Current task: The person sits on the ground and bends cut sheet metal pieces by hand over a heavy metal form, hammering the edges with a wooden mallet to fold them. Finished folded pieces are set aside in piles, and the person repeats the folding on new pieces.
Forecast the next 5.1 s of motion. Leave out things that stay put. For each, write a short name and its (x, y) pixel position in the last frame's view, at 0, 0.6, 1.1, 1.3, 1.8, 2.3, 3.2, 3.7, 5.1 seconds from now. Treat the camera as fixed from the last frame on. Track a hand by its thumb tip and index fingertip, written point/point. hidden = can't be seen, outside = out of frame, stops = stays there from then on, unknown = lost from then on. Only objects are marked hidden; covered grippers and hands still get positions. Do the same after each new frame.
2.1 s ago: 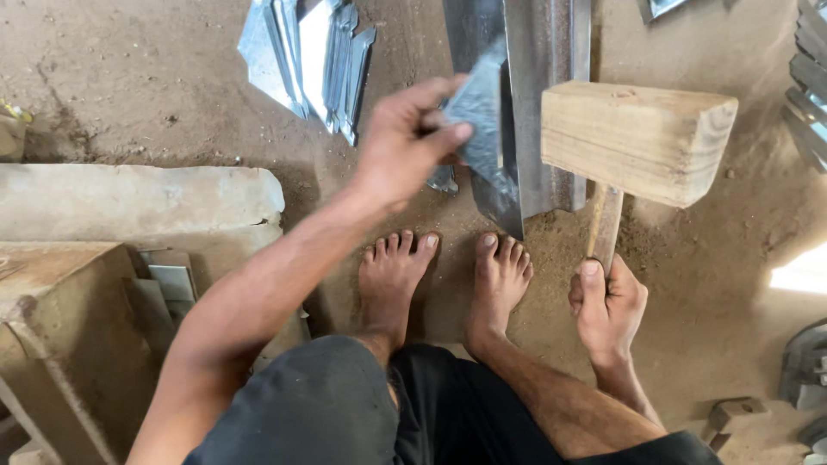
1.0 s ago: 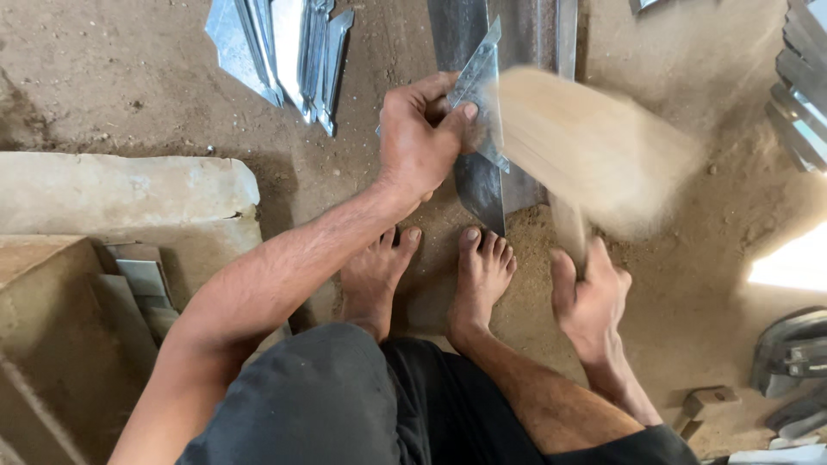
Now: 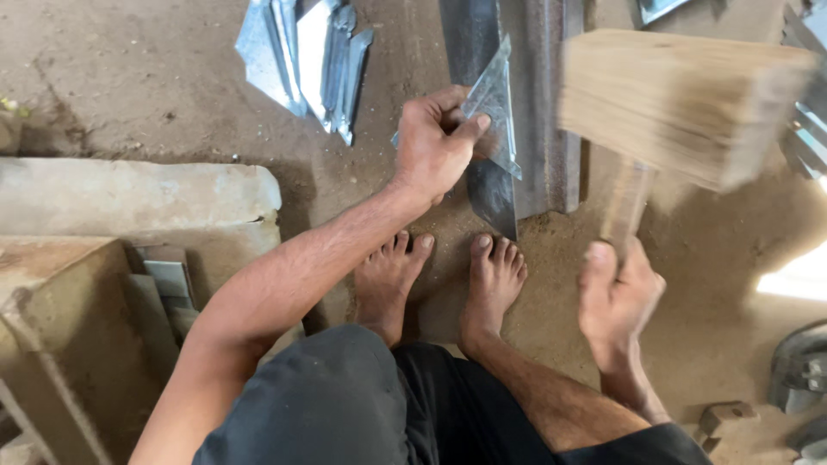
wooden mallet: (672, 116) (616, 155) (611, 158) (614, 159) (618, 146) (743, 183) (636, 177) (748, 184) (617, 179)
triangular sheet metal piece: (494, 110) (422, 160) (422, 160) (422, 160) (422, 160) hidden hidden hidden hidden
triangular sheet metal piece: (265, 54) (267, 54) (247, 60) (221, 57) (478, 98) (490, 104) (495, 105) (494, 103) (419, 132)
left hand: (484, 120)/(490, 102) (284, 78)/(234, 37) (260, 84)/(208, 45) (222, 68)/(190, 28) (468, 116)/(474, 96) (481, 116)/(486, 89) (487, 118)/(482, 80) (487, 118)/(481, 81) (423, 215)/(422, 189)
right hand: (595, 245)/(588, 255) (579, 260)/(572, 281) (575, 262)/(570, 283) (578, 263)/(570, 282) (580, 261)/(572, 281) (646, 296)/(620, 285) (585, 274)/(574, 269) (628, 284)/(612, 268) (487, 256)/(493, 250)

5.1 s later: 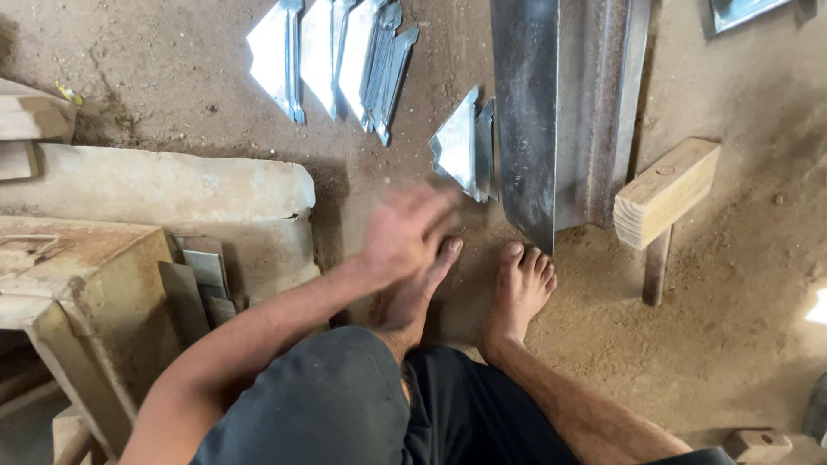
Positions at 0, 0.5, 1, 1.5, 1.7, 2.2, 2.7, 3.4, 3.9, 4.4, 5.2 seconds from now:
wooden mallet: (665, 196) (665, 196) (665, 196) (665, 196) (665, 196) (665, 196) (666, 197) (749, 214) outside (815, 372) (774, 193)
triangular sheet metal piece: (275, 58) (275, 58) (275, 58) (275, 58) (275, 58) (271, 38) (272, 49) (529, 141) (541, 148) (546, 158) (550, 159)
left hand: (456, 220)/(458, 194) (468, 294)/(459, 285) (467, 276)/(461, 267) (453, 253)/(453, 242) (379, 184)/(375, 167) (281, 54)/(249, 8) (288, 47)/outside (506, 146)/(514, 127) (521, 147)/(523, 120) stops
right hand: (517, 262)/(523, 257) (512, 263)/(512, 266) (512, 251)/(517, 252) (532, 258)/(543, 251) (532, 259)/(543, 251) (624, 279)/(641, 270) (635, 234)/(663, 231) (648, 288)/(635, 281) (716, 373)/(709, 351) (645, 307)/(641, 304) (651, 278)/(641, 262)

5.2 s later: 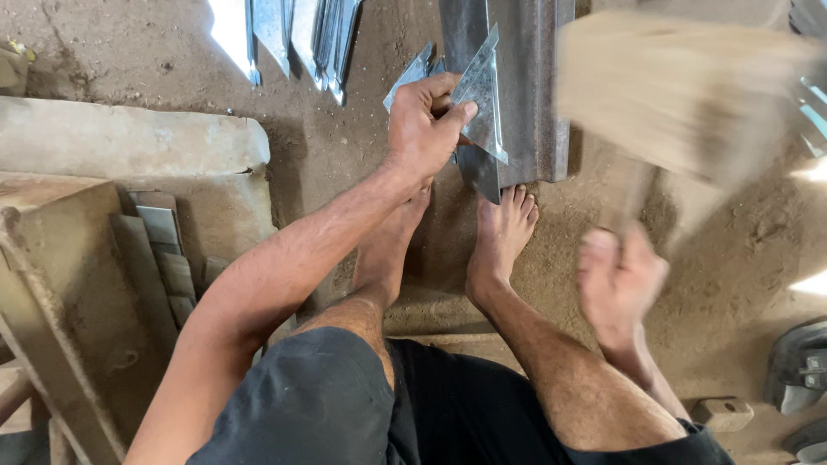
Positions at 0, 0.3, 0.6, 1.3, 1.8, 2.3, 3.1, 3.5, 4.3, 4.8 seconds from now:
wooden mallet: (672, 110) (684, 98) (626, 102) (621, 122) (616, 110) (553, 121) (705, 133) (703, 154) (621, 130) (640, 110)
triangular sheet metal piece: (482, 97) (481, 95) (477, 98) (405, 77) (405, 77) (405, 77) (405, 77) (405, 77) hidden hidden
triangular sheet metal piece: (234, 31) (234, 31) (234, 31) (380, 63) (474, 83) (476, 75) (484, 88) (484, 86) (402, 74) (402, 74)
triangular sheet metal piece: hidden hidden hidden hidden (235, 33) (235, 33) (235, 33) (235, 33) (232, 10) (465, 91)
right hand: (596, 229)/(590, 219) (596, 233)/(584, 225) (583, 227)/(578, 228) (592, 221)/(584, 243) (579, 226)/(569, 243) (574, 228)/(580, 224) (593, 233)/(582, 237) (593, 223)/(584, 228) (585, 210)/(585, 225) (586, 230)/(576, 242)

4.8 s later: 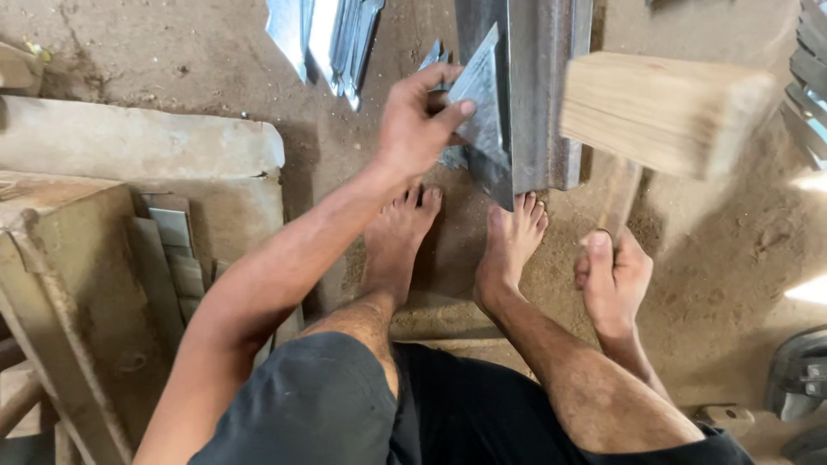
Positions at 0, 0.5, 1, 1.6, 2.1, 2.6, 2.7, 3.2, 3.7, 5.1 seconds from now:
wooden mallet: (659, 119) (772, 248) (596, 118) (598, 122) (679, 91) (649, 147) (660, 143) (610, 114) (616, 130) (683, 65)
triangular sheet metal piece: (482, 97) (500, 95) (504, 94) (507, 95) (505, 103) (424, 88) stops
triangular sheet metal piece: (287, 31) (287, 31) (287, 31) (287, 31) (287, 31) (284, 28) (269, 24) (492, 86) stops
left hand: (465, 105)/(469, 78) (484, 101)/(493, 77) (487, 102)/(494, 74) (489, 104)/(495, 77) (485, 118)/(491, 96) (302, 36)/(254, 2) (284, 7)/outside (488, 99)/(492, 84) (489, 97)/(488, 70) (494, 101)/(496, 83)
right hand: (598, 237)/(586, 249) (644, 280)/(624, 272) (572, 233)/(585, 238) (584, 235)/(585, 235) (614, 213)/(600, 235) (610, 228)/(607, 247) (616, 232)/(607, 252) (581, 224)/(573, 241) (584, 230)/(586, 245) (616, 204)/(595, 225)

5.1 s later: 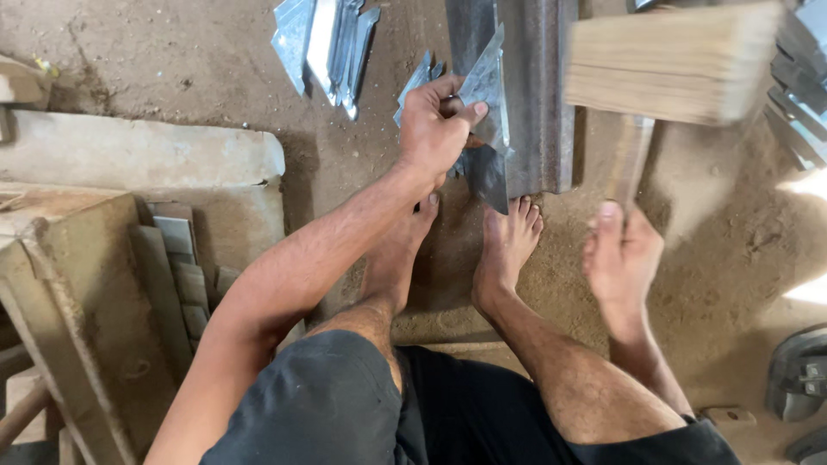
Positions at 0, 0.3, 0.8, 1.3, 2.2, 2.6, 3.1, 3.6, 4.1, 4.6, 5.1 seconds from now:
wooden mallet: (665, 71) (670, 158) (661, 156) (665, 151) (748, 229) (705, 225) (675, 125) (615, 126) (630, 111) (649, 156) (615, 120)
triangular sheet metal piece: (486, 93) (419, 81) (419, 81) (419, 81) (419, 81) (419, 81) (419, 81) (419, 81) (419, 81) hidden hidden
triangular sheet metal piece: (292, 41) (292, 41) (293, 51) (258, 37) (487, 98) (489, 99) (491, 98) (492, 97) (473, 114) (416, 95) (416, 95)
triangular sheet metal piece: hidden hidden hidden hidden (269, 49) (269, 49) (269, 49) (269, 49) (269, 49) (364, 72) (478, 100)
left hand: (484, 109)/(486, 92) (360, 70)/(329, 24) (302, 44)/(282, 45) (248, 32)/(240, 6) (475, 111)/(472, 78) (478, 112)/(467, 76) (478, 113)/(473, 81) (481, 111)/(481, 82) (466, 122)/(462, 98) unknown
right hand: (606, 206)/(587, 227) (620, 231)/(612, 247) (615, 234)/(609, 248) (618, 235)/(609, 253) (636, 283)/(621, 277) (594, 258)/(589, 263) (587, 239)/(584, 241) (582, 232)/(581, 234) (594, 226)/(585, 244) (611, 234)/(606, 255) (578, 232)/(571, 249)

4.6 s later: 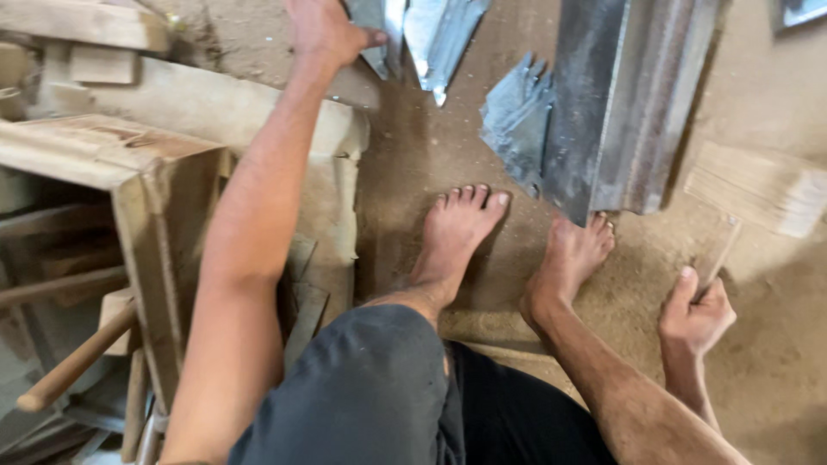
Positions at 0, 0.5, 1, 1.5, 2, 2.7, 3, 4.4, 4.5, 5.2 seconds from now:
wooden mallet: (756, 192) (730, 148) outside (759, 149) (741, 184) (774, 198) (753, 198) (789, 239) (726, 146) outside
triangular sheet metal piece: (466, 62) (587, 108) (605, 107) (608, 106) (615, 108) (557, 100) stops
triangular sheet metal piece: hidden (387, 31) (387, 31) (387, 31) (387, 31) (387, 31) (388, 33) (587, 106) stops
right hand: (691, 270)/(680, 292) (659, 262)/(646, 278) (689, 292)/(676, 287) (665, 268)/(665, 266) (676, 276)/(669, 264) (698, 274)/(692, 281) (685, 276)/(677, 296) (656, 281)/(662, 282) (657, 267)/(656, 266) (706, 279)/(683, 272)

